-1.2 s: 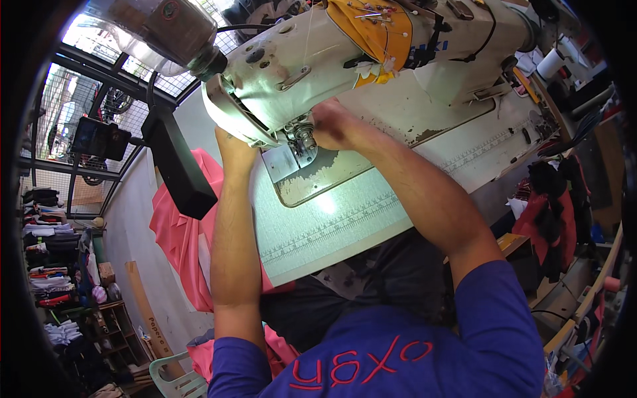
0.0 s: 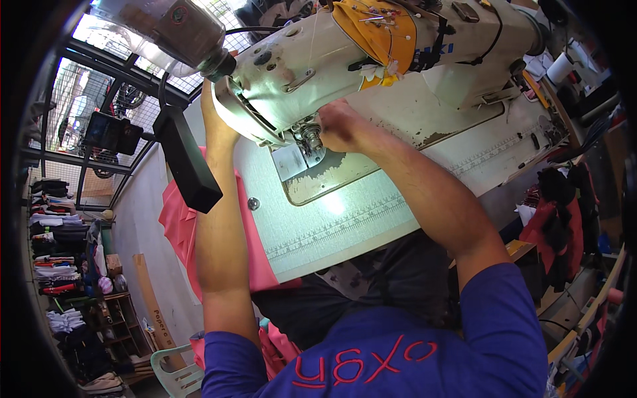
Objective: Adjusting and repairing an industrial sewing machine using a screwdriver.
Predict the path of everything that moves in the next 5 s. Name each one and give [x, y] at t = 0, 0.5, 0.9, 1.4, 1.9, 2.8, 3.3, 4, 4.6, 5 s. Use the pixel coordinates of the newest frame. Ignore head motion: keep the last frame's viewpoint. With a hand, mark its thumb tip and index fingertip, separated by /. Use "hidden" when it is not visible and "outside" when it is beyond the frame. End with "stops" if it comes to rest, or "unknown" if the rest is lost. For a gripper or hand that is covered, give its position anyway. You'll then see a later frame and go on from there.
left hand: [257, 86]/[241, 60] [257, 88]/[246, 58] [246, 82]/[244, 66] [245, 77]/[247, 52] [252, 65]/[254, 46] [244, 63]/[256, 44] [258, 60]/[265, 40] [249, 63]/[259, 45] [242, 65]/[254, 42] [241, 72]/[248, 49]
right hand: [313, 133]/[310, 133] [318, 133]/[318, 135] [316, 133]/[315, 134] [313, 131]/[310, 130] [313, 130]/[313, 130] [315, 133]/[317, 132] [323, 130]/[327, 129] [320, 131]/[324, 130] stops

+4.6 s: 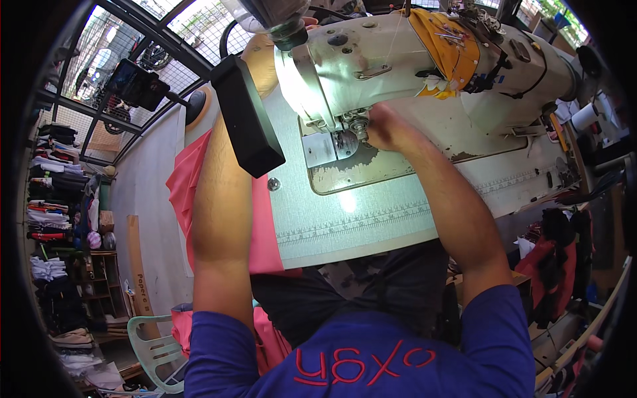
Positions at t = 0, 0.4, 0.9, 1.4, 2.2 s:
left hand: [299, 43]/[314, 24] [295, 50]/[303, 30] [309, 46]/[311, 23] [303, 41]/[311, 24] [279, 56]/[284, 43]

